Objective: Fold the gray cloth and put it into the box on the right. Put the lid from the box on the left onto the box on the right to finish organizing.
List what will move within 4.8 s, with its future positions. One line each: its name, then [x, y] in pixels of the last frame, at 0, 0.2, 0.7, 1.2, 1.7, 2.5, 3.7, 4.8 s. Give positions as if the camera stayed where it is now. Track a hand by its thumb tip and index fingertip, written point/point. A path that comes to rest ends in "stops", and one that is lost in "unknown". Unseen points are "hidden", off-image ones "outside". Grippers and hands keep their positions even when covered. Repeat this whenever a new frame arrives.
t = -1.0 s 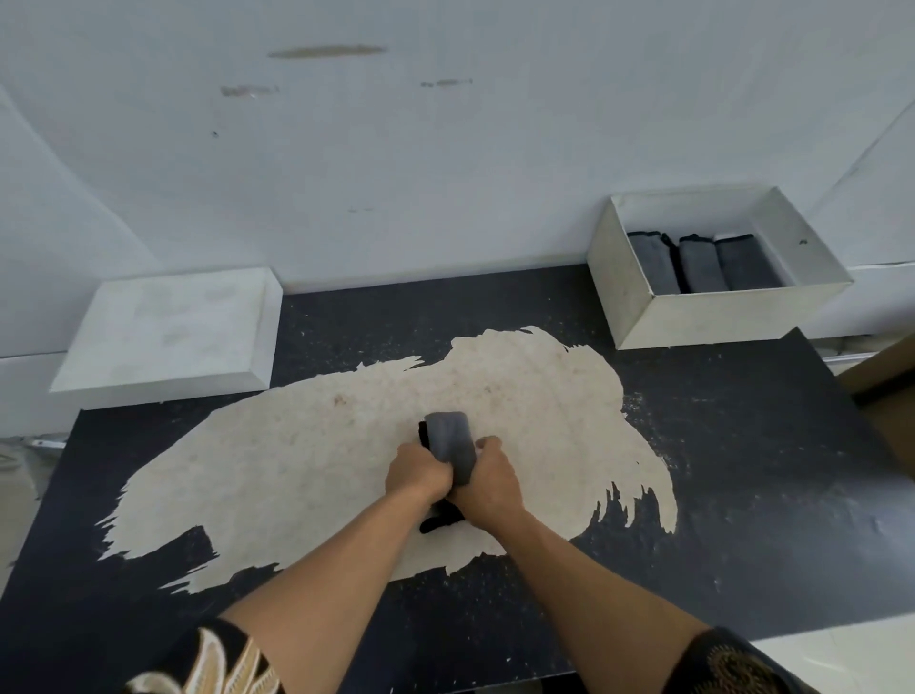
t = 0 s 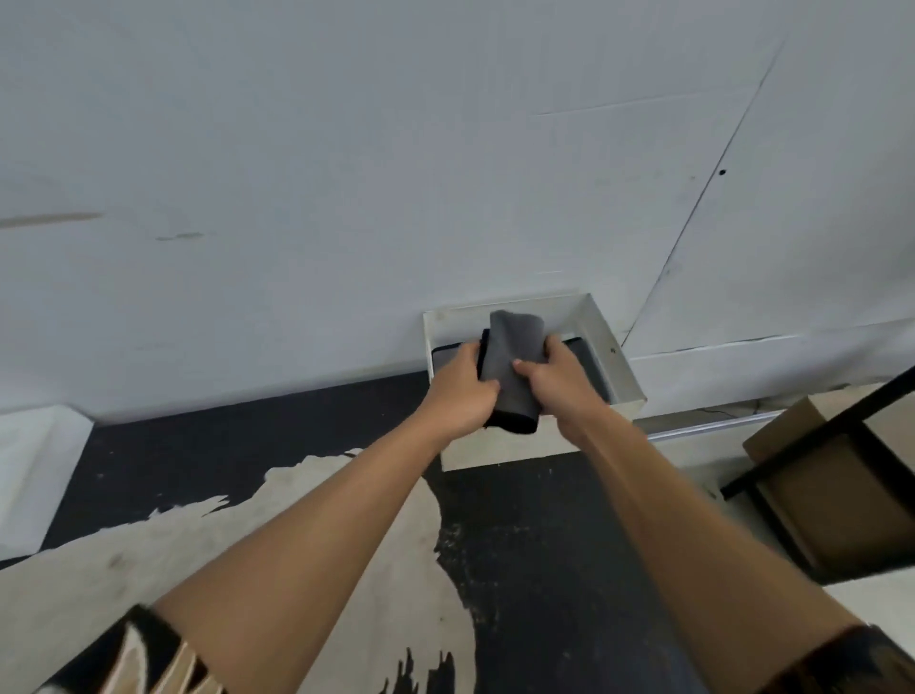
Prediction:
folded gray cloth with black trim: [513, 369] [537, 351] [551, 376] [543, 378] [555, 376] stops
white box lid: [29, 472] [29, 472] [29, 472] [29, 472] [29, 472] [29, 472] [46, 496] [148, 411]
left hand: [495, 380]/[488, 346] [525, 365]/[518, 351] [549, 401]/[524, 376] [501, 381]/[494, 371] [221, 451]/[196, 425] outside outside outside
right hand: [517, 362]/[521, 349] [552, 343]/[550, 324] [569, 356]/[574, 337] [534, 367]/[542, 354] [272, 424]/[295, 389] outside/[10, 498] outside/[77, 456] [141, 393]/[195, 392]

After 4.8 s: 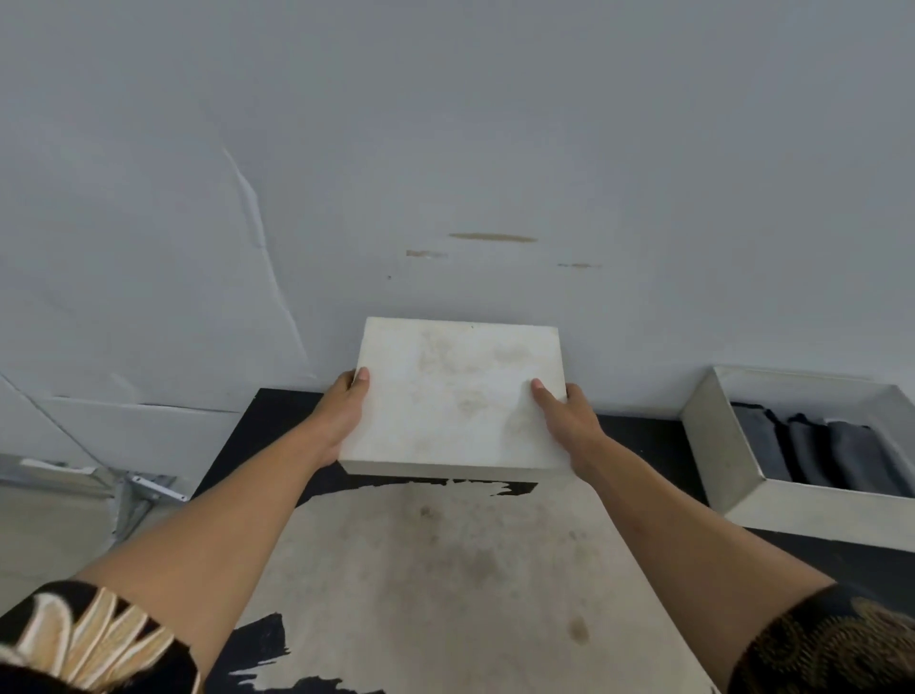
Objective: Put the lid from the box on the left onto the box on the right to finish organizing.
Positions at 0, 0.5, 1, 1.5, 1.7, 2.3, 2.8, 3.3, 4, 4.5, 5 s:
white box lid: [457, 395] [597, 397] [815, 405] [844, 413] [819, 415] [800, 411] [797, 414] [802, 423] [792, 435] [782, 439] [790, 438]
left hand: [361, 365]/[363, 373] [532, 368]/[516, 375] [764, 369]/[726, 364] [820, 395]/[773, 389] [803, 398]/[751, 391] [781, 403]/[743, 399] [780, 402]/[745, 401] [783, 409]/[763, 409] [773, 426]/[727, 414] [777, 430]/[718, 398] [783, 432]/[726, 398]
right hand: [538, 379]/[551, 390] [718, 389]/[715, 399] outside outside outside outside outside outside [901, 429]/outside [886, 429]/[909, 413] [886, 431]/[910, 414]

